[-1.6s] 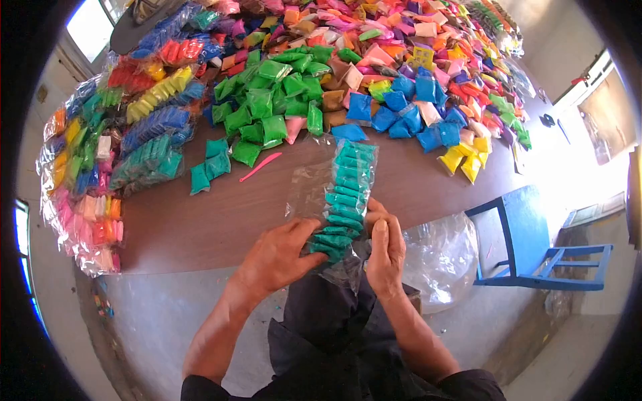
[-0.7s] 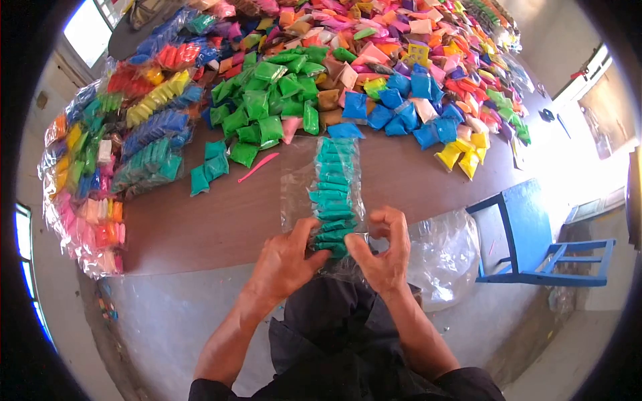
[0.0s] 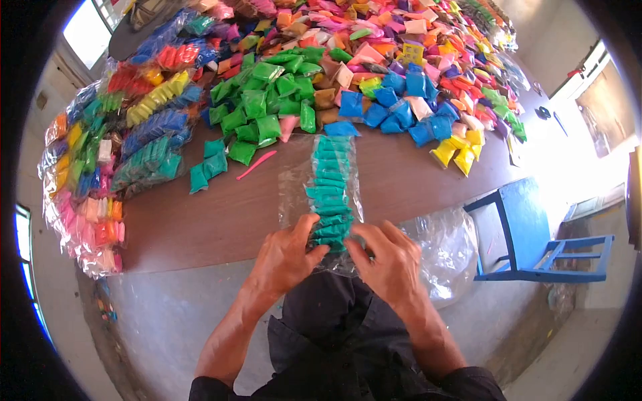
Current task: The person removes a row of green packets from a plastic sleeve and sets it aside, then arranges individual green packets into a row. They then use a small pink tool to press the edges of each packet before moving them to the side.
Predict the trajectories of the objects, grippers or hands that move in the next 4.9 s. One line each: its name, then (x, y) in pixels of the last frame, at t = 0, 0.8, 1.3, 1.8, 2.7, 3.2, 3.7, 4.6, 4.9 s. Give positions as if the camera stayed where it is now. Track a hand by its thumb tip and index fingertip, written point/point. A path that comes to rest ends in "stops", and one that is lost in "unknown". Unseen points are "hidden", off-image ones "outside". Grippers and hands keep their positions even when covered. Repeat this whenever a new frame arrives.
clear plastic sleeve of teal packets: (330, 194) (330, 194) (335, 194) (332, 193) (342, 196) (338, 196) (338, 198) (322, 201) (307, 200)
left hand: (322, 250)/(316, 217) (326, 249)/(315, 221) (324, 251)/(315, 222) (297, 203)/(284, 180) (331, 164)/(323, 156) (328, 145)/(327, 143) (322, 251)/(307, 224) (267, 247)/(263, 247) (272, 239)/(258, 223)
right hand: (351, 244)/(359, 234) (366, 232)/(358, 224) (368, 216)/(371, 188) (351, 215)/(357, 187) (365, 169)/(363, 152) (361, 169)/(361, 153) (362, 170)/(362, 152) (338, 181)/(351, 158) (320, 182)/(338, 163)

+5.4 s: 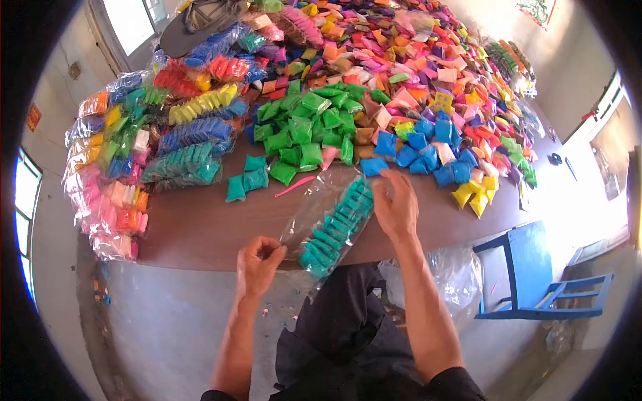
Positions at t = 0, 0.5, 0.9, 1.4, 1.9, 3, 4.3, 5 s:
clear plastic sleeve of teal packets: (337, 227) (316, 229) (319, 224) (318, 229) (315, 227) (311, 229) (316, 229) (318, 229)
left hand: (282, 250)/(277, 248) (250, 227)/(231, 205) (320, 249)/(306, 211) (313, 248)/(304, 220) (315, 246)/(303, 221) (306, 225)/(296, 191) (308, 236)/(321, 222) (313, 240)/(318, 225)
right hand: (380, 182)/(384, 170) (352, 190)/(356, 194) (353, 185)/(354, 188) (351, 188)/(346, 187) (344, 216)/(346, 193) (341, 217)/(346, 212) (360, 216)/(359, 209) (376, 229)/(363, 216)

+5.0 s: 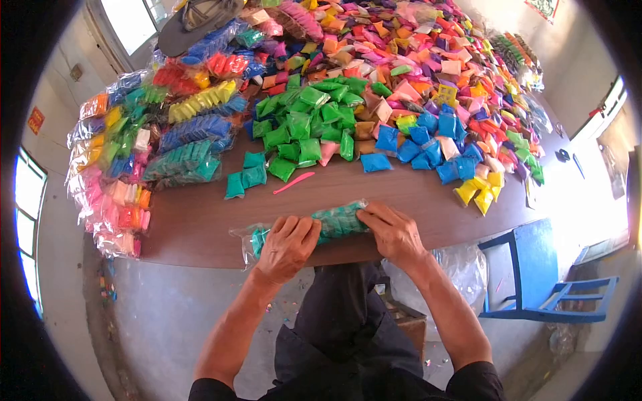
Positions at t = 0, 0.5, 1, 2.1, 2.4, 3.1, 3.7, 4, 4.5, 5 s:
clear plastic sleeve of teal packets: (315, 227) (311, 229) (308, 229) (305, 232) (306, 231) (305, 231) (305, 231) (306, 231) (302, 238) (278, 230)
left hand: (310, 238)/(315, 223) (311, 242)/(315, 228) (301, 246)/(307, 232) (286, 259)/(273, 232) (286, 258)/(273, 229) (265, 238)/(261, 213) (277, 260)/(268, 235) (280, 266)/(271, 237) (273, 264)/(263, 239) (238, 233)/(240, 215)
right hand: (375, 226)/(362, 213) (348, 234)/(338, 206) (320, 244)/(315, 221) (313, 242)/(309, 219) (314, 240)/(308, 220) (313, 240)/(307, 226) (313, 241)/(309, 231) (313, 242)/(309, 230) (318, 254)/(306, 235) (301, 240)/(307, 223)

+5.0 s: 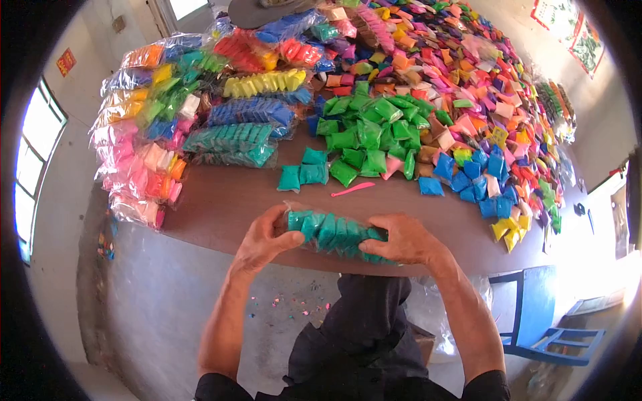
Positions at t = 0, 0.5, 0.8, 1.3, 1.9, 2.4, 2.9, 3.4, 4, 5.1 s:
clear plastic sleeve of teal packets: (341, 236) (327, 232) (295, 194) (284, 114) (250, 106) (241, 98) (251, 101) (255, 103) (243, 97) (252, 99)
left hand: (301, 232)/(300, 211) (273, 211)/(272, 197) (218, 192)/(233, 188) (231, 200)/(236, 198) (233, 200)/(236, 199) (234, 200)/(236, 200) (237, 202)/(238, 201) (236, 201)/(237, 201) (237, 202)/(238, 202) (286, 205)/(272, 184)
right hand: (364, 249)/(369, 233) (336, 240)/(346, 233) (303, 196)/(309, 191) (287, 111)/(290, 119) (245, 98)/(261, 98) (229, 100)/(227, 80) (217, 115)/(213, 98) (203, 126)/(203, 101) (259, 99)/(264, 81) (426, 245)/(430, 235)

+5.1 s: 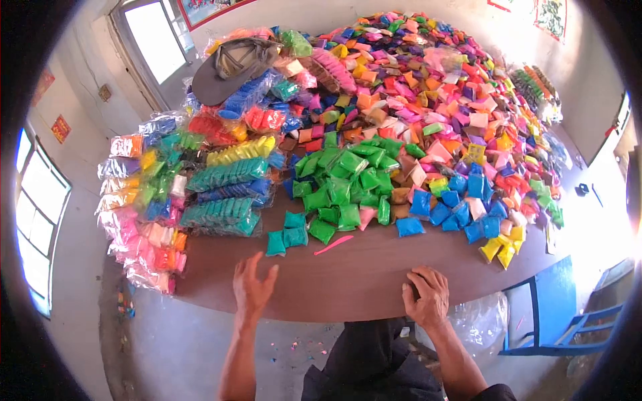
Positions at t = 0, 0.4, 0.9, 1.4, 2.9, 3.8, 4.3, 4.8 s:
bunch of loose teal packets: (288, 235) (295, 231) (286, 254) (348, 266) (492, 287) (537, 141) stops
left hand: (274, 269)/(259, 252) (302, 245)/(293, 212) (293, 258)/(283, 249) (358, 268)/(350, 260) (464, 313)/(456, 278) (371, 280)/(360, 266) (372, 281)/(366, 271) (344, 266)/(335, 252)
right hand: (408, 286)/(411, 276) (411, 285)/(415, 278) (413, 286)/(416, 280) (414, 286)/(417, 278) (532, 277)/(520, 273) (485, 281)/(488, 274) (474, 275)/(475, 271) (475, 276)/(475, 272)

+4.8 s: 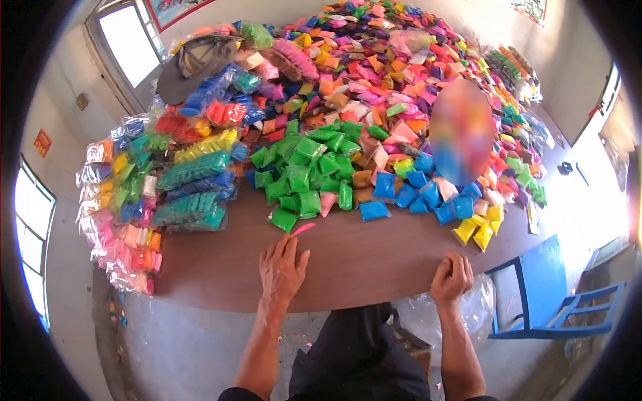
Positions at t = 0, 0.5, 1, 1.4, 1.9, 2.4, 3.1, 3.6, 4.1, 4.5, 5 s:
small pink plastic tool: (296, 234) (247, 260) stops
green packet: (283, 219) (283, 219) (283, 219) (283, 219) (318, 264) (316, 299) (274, 263) (307, 275) (296, 275) (298, 279) (303, 282)
left hand: (306, 254)/(296, 241) (252, 277)/(243, 267) (249, 275)/(242, 268) (278, 251)/(267, 234) (319, 284)/(315, 267) (323, 314)/(313, 293) (273, 260)/(271, 259) (292, 278)/(278, 267) (309, 289)/(301, 270) (306, 294)/(298, 274) (324, 301)/(302, 273)

